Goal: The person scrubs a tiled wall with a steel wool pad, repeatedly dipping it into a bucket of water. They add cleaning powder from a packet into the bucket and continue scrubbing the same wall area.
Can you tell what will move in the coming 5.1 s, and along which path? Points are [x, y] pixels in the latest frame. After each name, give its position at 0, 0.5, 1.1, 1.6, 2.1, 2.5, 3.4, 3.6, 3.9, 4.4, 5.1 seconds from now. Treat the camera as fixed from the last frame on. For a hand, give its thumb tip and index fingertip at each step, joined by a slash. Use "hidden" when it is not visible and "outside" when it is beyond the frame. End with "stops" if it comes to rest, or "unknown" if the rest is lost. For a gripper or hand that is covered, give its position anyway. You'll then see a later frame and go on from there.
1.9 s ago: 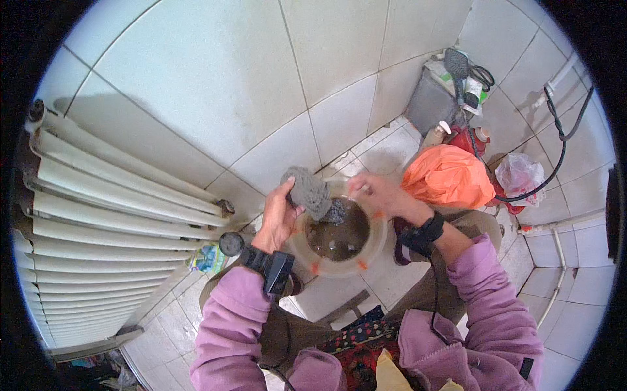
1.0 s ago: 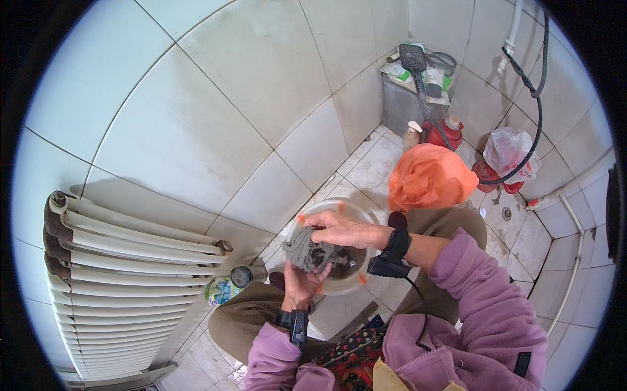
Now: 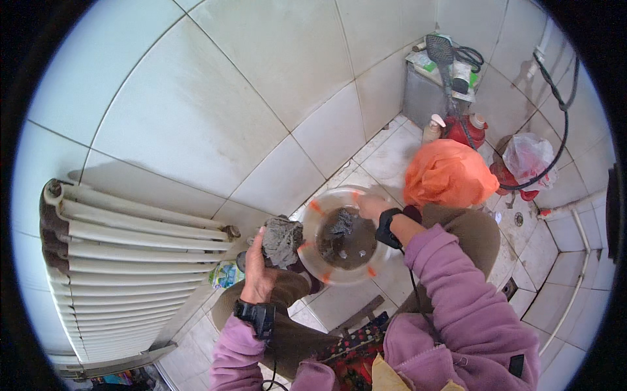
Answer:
gray cleaning rag: [282, 241] [282, 224] [292, 221] [295, 222] [299, 223] [301, 226] [297, 226] [298, 224] [299, 224] [301, 227] [304, 226]
steel wool pad: [343, 223] [343, 220] [340, 220] [333, 216] [343, 131] [342, 137] [329, 165] [351, 156] [333, 176] [338, 177] [341, 175]
left hand: [259, 231]/[274, 228] [259, 216]/[272, 213] [271, 210]/[285, 208] [275, 212]/[290, 210] [280, 213]/[294, 212] [282, 216]/[296, 216] [278, 216]/[292, 217] [280, 214]/[294, 215] [280, 213]/[293, 215] [280, 216]/[295, 218] [285, 214]/[299, 216]
right hand: [359, 209]/[357, 204] [340, 234]/[339, 230] [341, 221]/[339, 212] [338, 218]/[337, 216] [338, 137]/[346, 132] [337, 144]/[343, 138] [319, 175]/[328, 164] [345, 161]/[352, 154] [329, 182]/[330, 180] [338, 179]/[334, 177] [338, 177]/[337, 176]

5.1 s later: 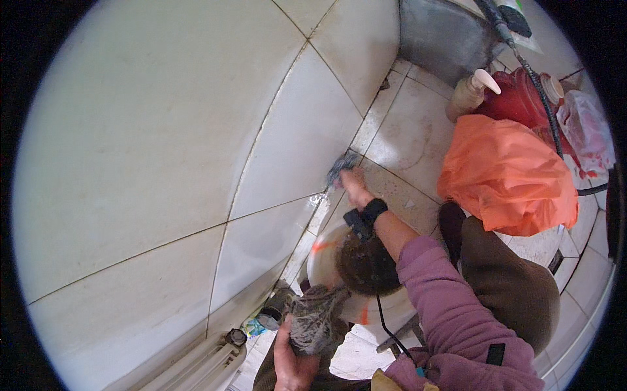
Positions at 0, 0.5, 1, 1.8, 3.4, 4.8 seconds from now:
gray cleaning rag: [317, 319] [320, 318] [316, 317] [303, 313] [313, 210] [356, 140]
steel wool pad: [341, 169] [328, 185] [318, 198] [273, 243] hidden hidden
left hand: [286, 317]/[305, 302] [287, 315]/[308, 301] [287, 317]/[304, 303] [276, 317]/[290, 301] [271, 314]/[279, 301] [270, 311]/[279, 298]
right hand: [338, 174]/[336, 170] [328, 186]/[323, 182] [314, 199]/[311, 196] [285, 259]/[278, 248] [317, 208]/[318, 195] [348, 142]/[352, 135]

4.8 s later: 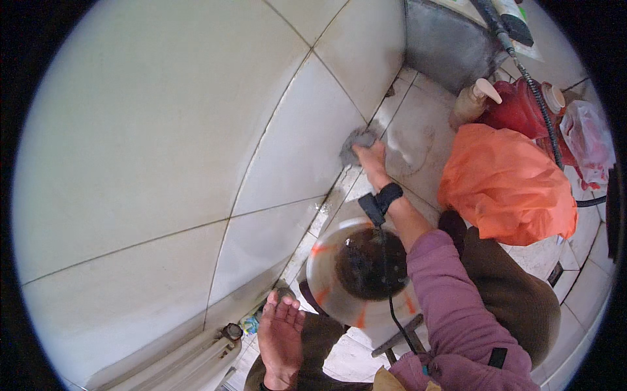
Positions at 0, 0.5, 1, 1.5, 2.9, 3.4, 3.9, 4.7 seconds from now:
gray cleaning rag: [360, 147] [301, 242] [282, 317] [277, 305] [345, 319] [339, 316] [298, 342] [255, 316]
steel wool pad: hidden hidden hidden hidden [314, 302] [315, 298] [304, 298] [242, 285]
white plastic basin with orange stripes: [366, 269] [366, 269] [366, 269] [366, 269] [366, 269] [366, 269] [376, 253] [402, 253]
left hand: [266, 307]/[276, 295] [259, 314]/[281, 294] [265, 317]/[277, 302] [259, 309]/[270, 291] [329, 314]/[340, 299] [332, 310]/[330, 290] [272, 337]/[287, 318] [221, 317]/[233, 300]
right hand: [352, 148]/[356, 141] [299, 249]/[289, 225] [331, 284]/[324, 260] [368, 238]/[367, 232] [388, 255]/[386, 243] [369, 268]/[360, 270] [420, 260]/[427, 257] [471, 290]/[467, 276]

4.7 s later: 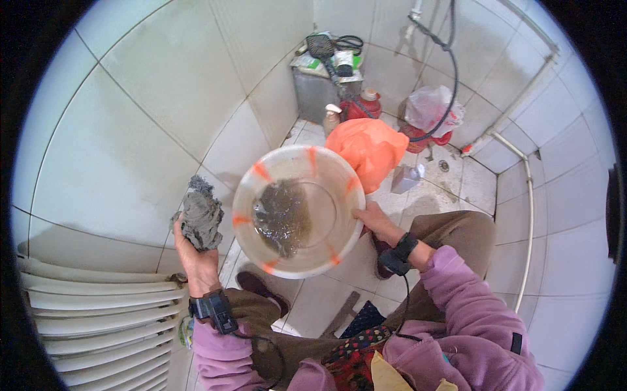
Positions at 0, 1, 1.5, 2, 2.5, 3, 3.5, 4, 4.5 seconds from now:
gray cleaning rag: [201, 221] [236, 212] [243, 212] [244, 214] [247, 214] [248, 214] [254, 211] [261, 210] [286, 199]
steel wool pad: [200, 187] [242, 186] [250, 188] [253, 191] [256, 191] [258, 191] [262, 188] [268, 184] [299, 166]
white plastic basin with orange stripes: [299, 211] [500, 203] [480, 246] [477, 257] [486, 254] [493, 238] [499, 229] [504, 208] [468, 142]
left hand: [179, 216]/[190, 205] [217, 200]/[232, 195] [227, 199]/[240, 197] [230, 201]/[243, 199] [234, 201]/[245, 200] [235, 202]/[247, 201] [239, 199]/[252, 198] [246, 200]/[259, 197] [269, 186]/[286, 181]
right hand: [354, 214]/[351, 213] [524, 235]/[521, 234] [497, 266]/[494, 267] [495, 270]/[493, 272] [508, 257]/[506, 263] [514, 243]/[517, 243] [517, 231]/[520, 228] [525, 229]/[527, 230] [523, 189]/[515, 189]

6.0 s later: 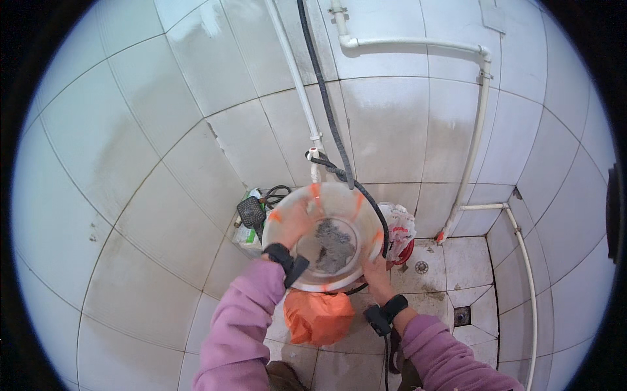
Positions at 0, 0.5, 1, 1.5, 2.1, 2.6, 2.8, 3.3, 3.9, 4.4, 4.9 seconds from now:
left hand: [320, 212]/[311, 198] [311, 160]/[303, 166] [315, 162]/[313, 164] [324, 153]/[323, 167] [322, 154]/[310, 158] [324, 155]/[314, 152] [325, 154]/[314, 151] [321, 154]/[311, 147] [260, 264]/[255, 264] [300, 274]/[310, 278] [304, 277]/[310, 278]

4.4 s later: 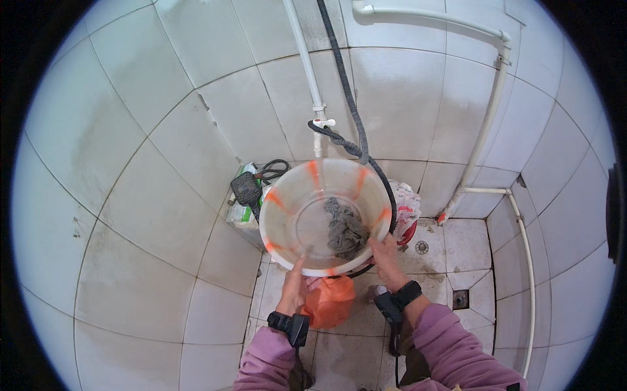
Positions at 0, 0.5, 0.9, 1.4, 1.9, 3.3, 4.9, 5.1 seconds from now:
left hand: [301, 256]/[311, 259] [304, 259]/[310, 259] [308, 256]/[313, 259] [312, 255]/[315, 259] [313, 254]/[317, 253] [315, 252]/[320, 252] [318, 248]/[323, 251] [317, 247]/[324, 251]
right hand: [371, 239]/[371, 232] [373, 238]/[372, 232] [375, 235]/[374, 233] [376, 233]/[375, 231] [377, 235]/[377, 232] [379, 235]/[376, 231] [384, 232]/[381, 233] [384, 233]/[380, 235]

